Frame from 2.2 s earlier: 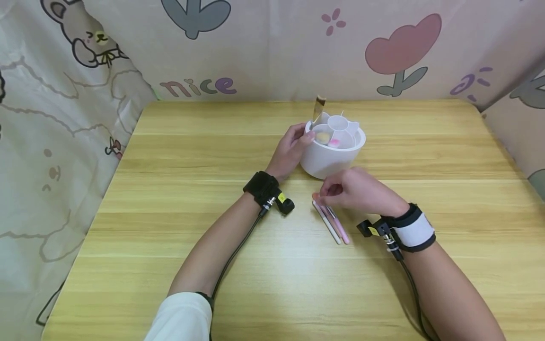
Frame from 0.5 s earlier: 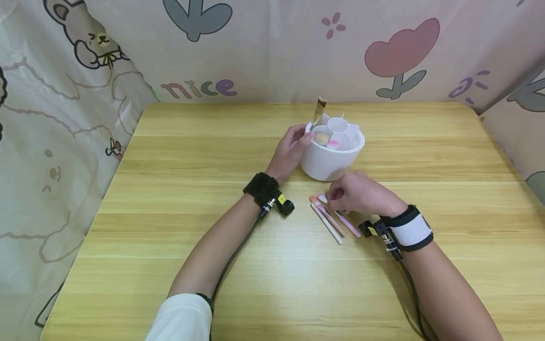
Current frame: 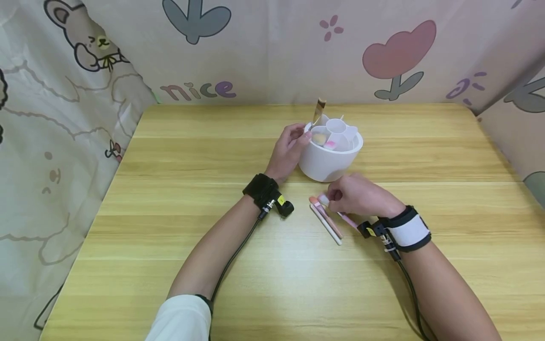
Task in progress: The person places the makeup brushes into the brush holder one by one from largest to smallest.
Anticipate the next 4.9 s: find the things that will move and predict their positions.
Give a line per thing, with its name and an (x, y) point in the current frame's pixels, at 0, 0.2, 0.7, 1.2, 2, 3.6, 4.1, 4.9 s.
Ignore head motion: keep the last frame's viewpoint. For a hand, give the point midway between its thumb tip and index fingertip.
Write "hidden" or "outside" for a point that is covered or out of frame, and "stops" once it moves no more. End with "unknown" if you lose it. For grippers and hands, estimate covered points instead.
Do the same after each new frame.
pink makeup brush with pink-white bristles: (343, 215) (344, 214) (333, 202) (332, 201) (331, 197) hidden (367, 139) (372, 136)

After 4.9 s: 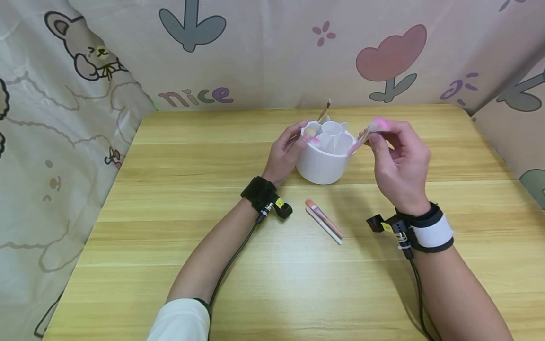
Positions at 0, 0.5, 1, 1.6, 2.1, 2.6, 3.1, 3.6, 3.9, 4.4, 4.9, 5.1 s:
pink makeup brush with pink-white bristles: (364, 137) (361, 137) (353, 139) (351, 139) (351, 141) (346, 146) (349, 148) (344, 150) (339, 146) stops
right hand: (377, 130) (370, 132) (362, 136) (357, 140) (355, 142) (353, 145) (358, 144) (357, 146) (355, 147) (354, 148) (338, 171) (329, 185)

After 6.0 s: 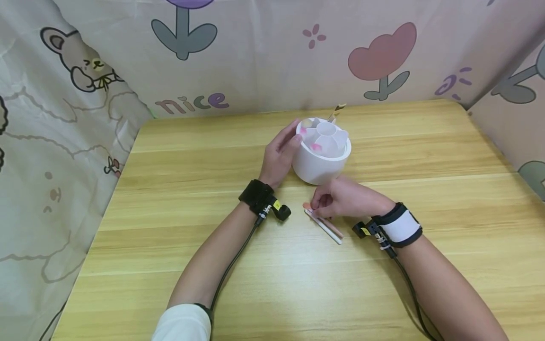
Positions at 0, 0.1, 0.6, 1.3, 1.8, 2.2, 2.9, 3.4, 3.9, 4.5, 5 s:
rose makeup brush with orange bristles: (324, 220) (324, 220) (324, 217) (317, 205) (314, 196) (318, 188) (329, 168) (332, 162) (337, 154) (343, 145) (345, 144)
right hand: (319, 214) (319, 215) (318, 215) (320, 209) (316, 201) (320, 192) (330, 174) (336, 166) (342, 159) (348, 150) (352, 147)

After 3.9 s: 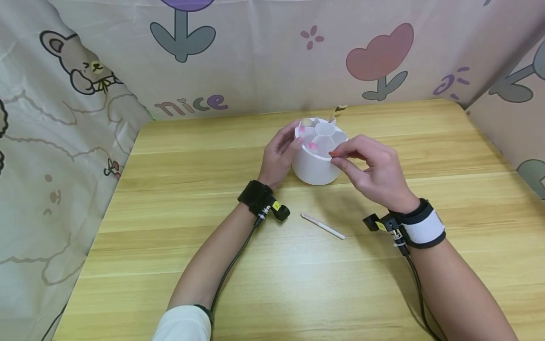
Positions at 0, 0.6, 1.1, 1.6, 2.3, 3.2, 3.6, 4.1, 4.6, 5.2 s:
rose makeup brush with orange bristles: (336, 154) (341, 146) (343, 144) (341, 145) (339, 146) (337, 150) (336, 151) (336, 151) (336, 152) (333, 155)
right hand: (340, 159) (347, 150) (350, 147) unknown

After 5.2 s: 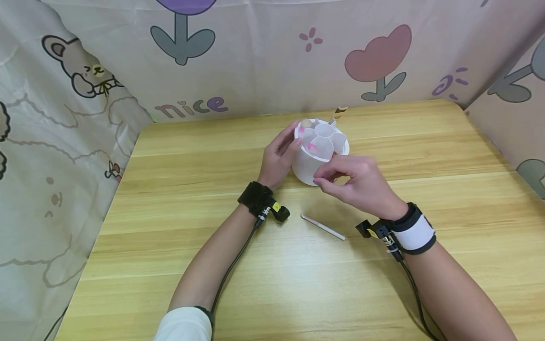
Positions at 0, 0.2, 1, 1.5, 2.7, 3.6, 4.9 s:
thin white makeup brush: (323, 226) (323, 226) (323, 226) (324, 227) (320, 219) (316, 211) (328, 193)
right hand: (323, 183) (317, 196) (309, 216) (311, 226) (317, 221) (312, 211) (325, 193)

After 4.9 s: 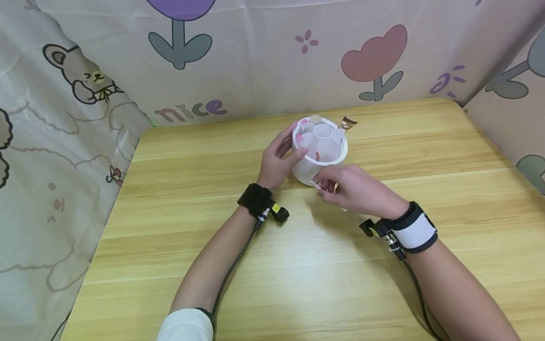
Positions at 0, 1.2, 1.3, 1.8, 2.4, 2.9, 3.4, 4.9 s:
thin white makeup brush: (325, 193) (349, 147) (350, 144) (348, 145) (347, 143) (344, 143) (340, 145) (339, 148)
right hand: (323, 193) (355, 143) (357, 141) (361, 136) (357, 137) (352, 141) (348, 145) (348, 147)

